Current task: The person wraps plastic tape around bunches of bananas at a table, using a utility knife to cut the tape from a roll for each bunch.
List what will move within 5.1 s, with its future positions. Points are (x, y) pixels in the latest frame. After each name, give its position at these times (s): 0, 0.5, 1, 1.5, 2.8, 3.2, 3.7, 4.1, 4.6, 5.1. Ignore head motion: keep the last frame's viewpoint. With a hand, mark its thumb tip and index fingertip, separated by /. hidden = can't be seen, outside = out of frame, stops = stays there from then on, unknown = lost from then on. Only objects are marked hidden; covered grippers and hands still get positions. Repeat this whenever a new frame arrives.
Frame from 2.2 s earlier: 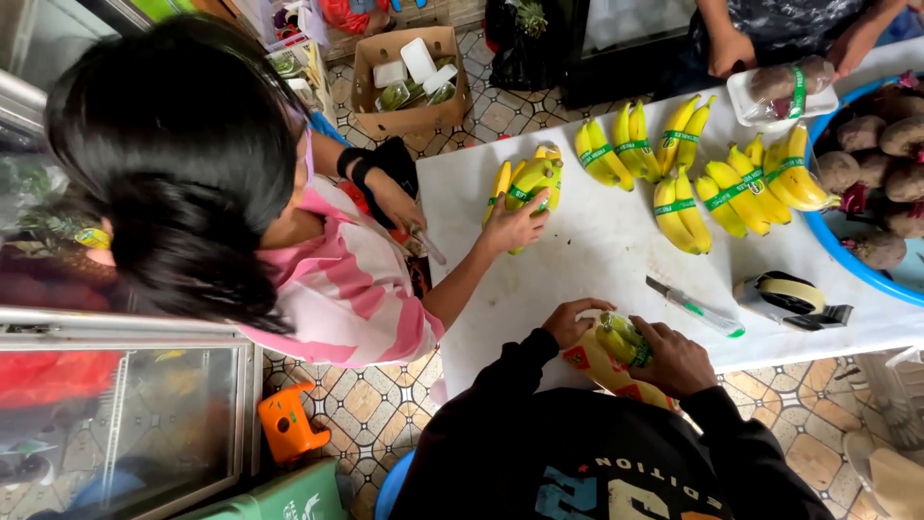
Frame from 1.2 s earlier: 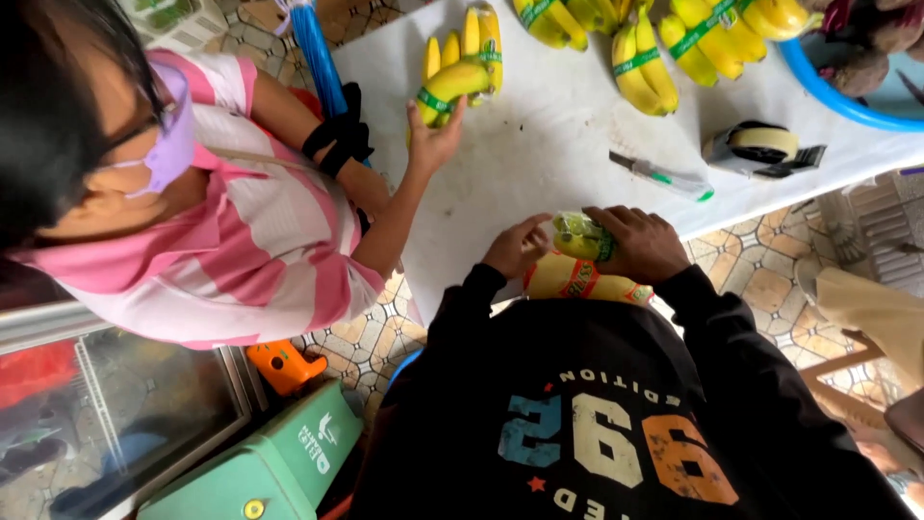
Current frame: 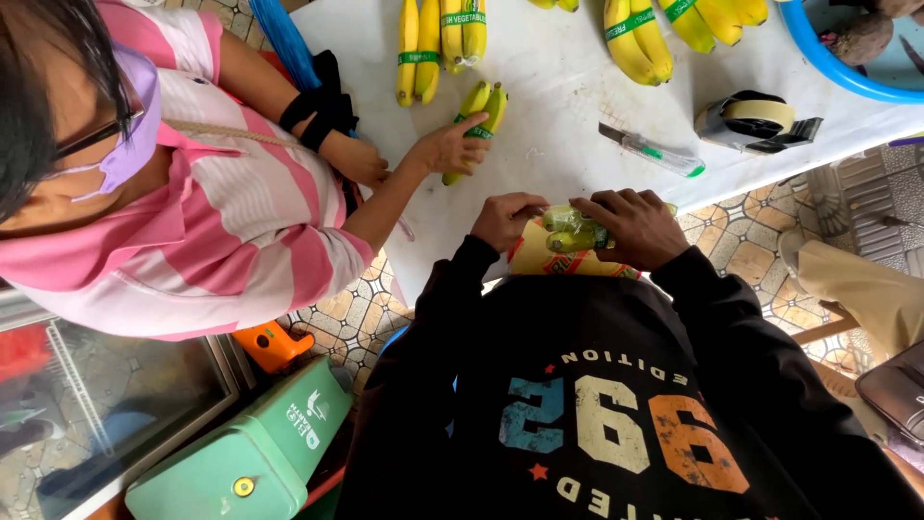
banana bunch with green band and clear wrap: (577, 228) (577, 214) (584, 208) (587, 208) (581, 214) (578, 211) (573, 215) (571, 222) (567, 225) (564, 230)
left hand: (540, 205)/(550, 203) (527, 200)/(545, 196) (600, 231)/(568, 179) (573, 231)/(569, 203) (542, 202)/(552, 198) (539, 204)/(544, 205) (558, 232)/(541, 210) (559, 240)/(538, 219) (557, 263)/(529, 211) (553, 275)/(536, 224)
right hand: (602, 247)/(573, 195) (600, 230)/(579, 184) (584, 229)/(589, 182) (598, 222)/(606, 171) (599, 228)/(607, 199) (597, 224)/(607, 192) (593, 227)/(601, 198) (589, 245)/(592, 209) (587, 235)/(572, 195) (582, 240)/(569, 198)

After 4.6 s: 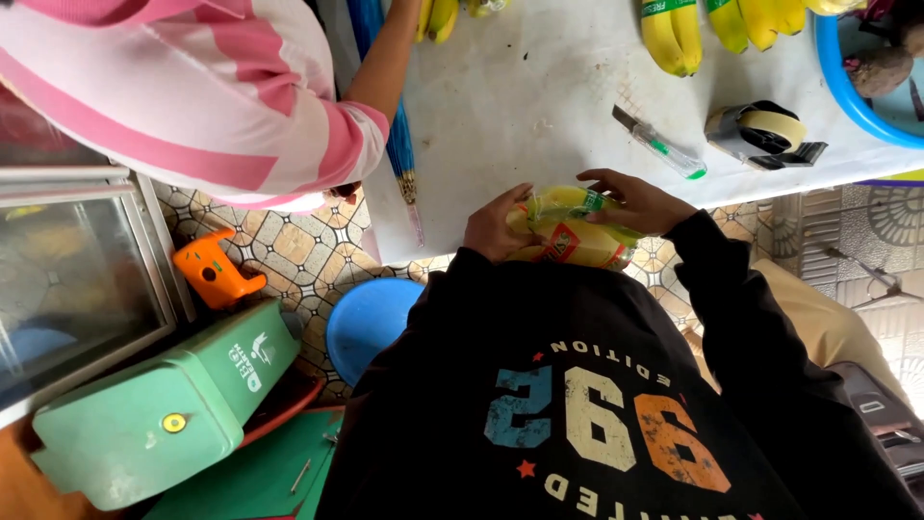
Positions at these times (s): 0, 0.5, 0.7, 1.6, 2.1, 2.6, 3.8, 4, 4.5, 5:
banana bunch with green band and clear wrap: (569, 207) (564, 211) (570, 207) (581, 205) (594, 207) (594, 186) (597, 180) stops
clear and green utility knife: (660, 143) (660, 143) (660, 143) (660, 143) (660, 143) (674, 145) (709, 204) (661, 211) (691, 202) (615, 218)
left hand: (551, 244)/(531, 184) (543, 255)/(533, 200) (551, 259)/(545, 188) (581, 219)/(572, 194) (586, 242)/(574, 199) (586, 218)/(565, 192) (585, 204)/(572, 188) stops
right hand: (589, 220)/(580, 176) (583, 225)/(577, 178) (584, 227)/(579, 181) (591, 233)/(584, 188) (595, 243)/(591, 200) (677, 178)/(685, 152) (720, 209)/(690, 194) (665, 227)/(635, 213) (683, 214)/(652, 196) (599, 233)/(577, 223)

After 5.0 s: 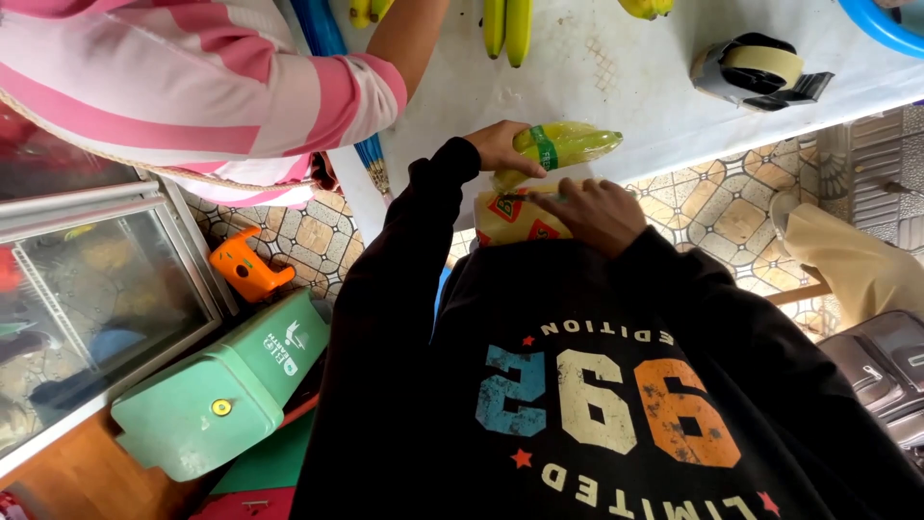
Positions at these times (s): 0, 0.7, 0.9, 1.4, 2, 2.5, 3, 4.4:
banana bunch with green band and clear wrap: (559, 147) (549, 124) (552, 127) (562, 127) (612, 152) (704, 151) (703, 202) (689, 202)
clear and green utility knife: (549, 196) (560, 183) (527, 183) (627, 153) (807, 133) stops
left hand: (548, 179)/(533, 162) (539, 159)/(527, 137) (542, 163)/(529, 139) (550, 165)/(545, 134) (581, 194)/(593, 134) (658, 126)/(717, 26) (735, 169)/(742, 137) (698, 262)/(703, 221)
right hand: (563, 206)/(540, 197) (571, 194)/(547, 182) (535, 195)/(509, 180) (608, 166)/(597, 151) (613, 206)/(686, 76) (658, 204)/(748, 81) (635, 246)/(715, 133) (646, 267)/(684, 143)

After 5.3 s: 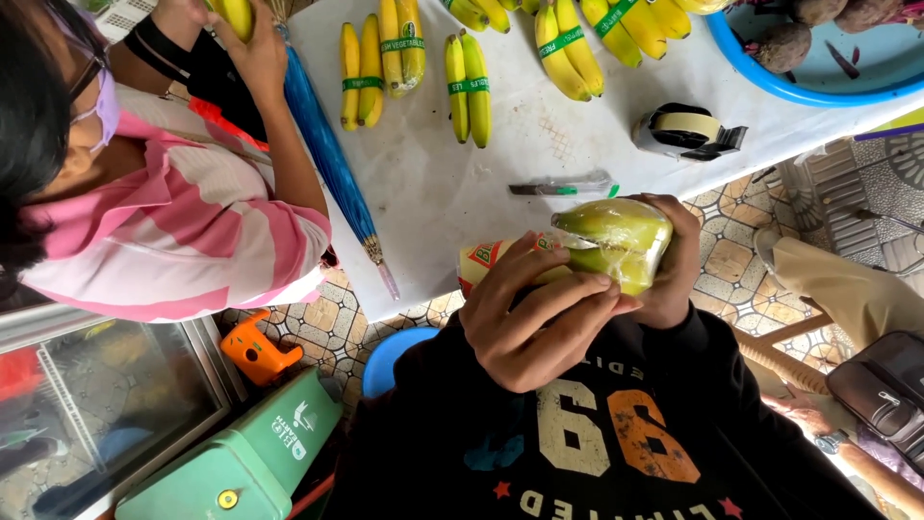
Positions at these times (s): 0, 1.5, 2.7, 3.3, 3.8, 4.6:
banana bunch with green band and clear wrap: (614, 244) (616, 244) (605, 263) (588, 247) (585, 244) (575, 230)
left hand: (638, 299)/(612, 290) (545, 250)/(539, 258) (538, 244)/(545, 189) (537, 219)/(539, 207) (551, 245)/(551, 236) (567, 265)/(562, 233)
right hand: (606, 282)/(654, 204) (615, 257)/(684, 234) (551, 316)/(576, 240) (567, 291)/(619, 207) (558, 287)/(608, 208) (572, 300)/(599, 209)

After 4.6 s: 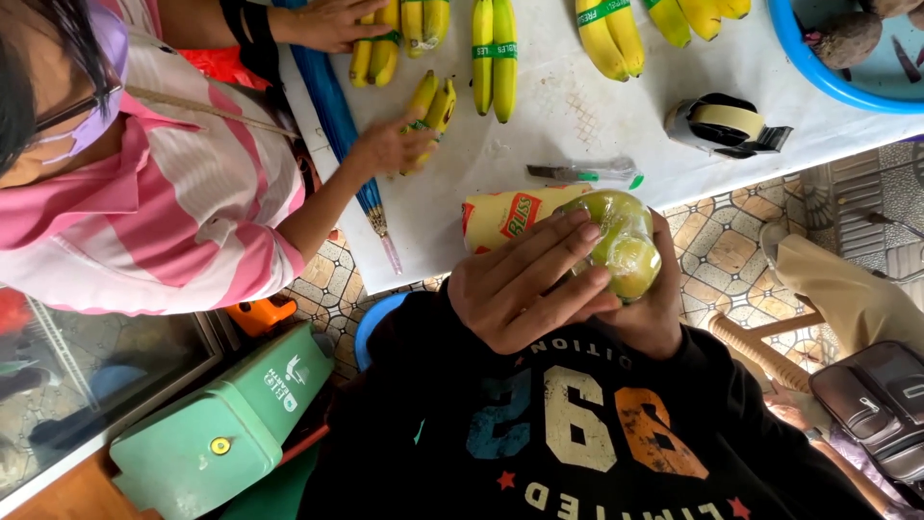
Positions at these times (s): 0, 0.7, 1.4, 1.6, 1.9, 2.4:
banana bunch with green band and clear wrap: (614, 243) (612, 241) (602, 244) (601, 247) (607, 251) (610, 291)
left hand: (612, 295)/(615, 265) (587, 260)/(591, 248) (564, 235)/(586, 238) (566, 234)/(583, 237) (562, 247)/(583, 250) (575, 309)/(591, 255)
right hand: (594, 307)/(633, 213) (578, 290)/(620, 207) (563, 291)/(605, 206) (561, 293)/(606, 206) (575, 285)/(635, 212) (610, 288)/(654, 252)

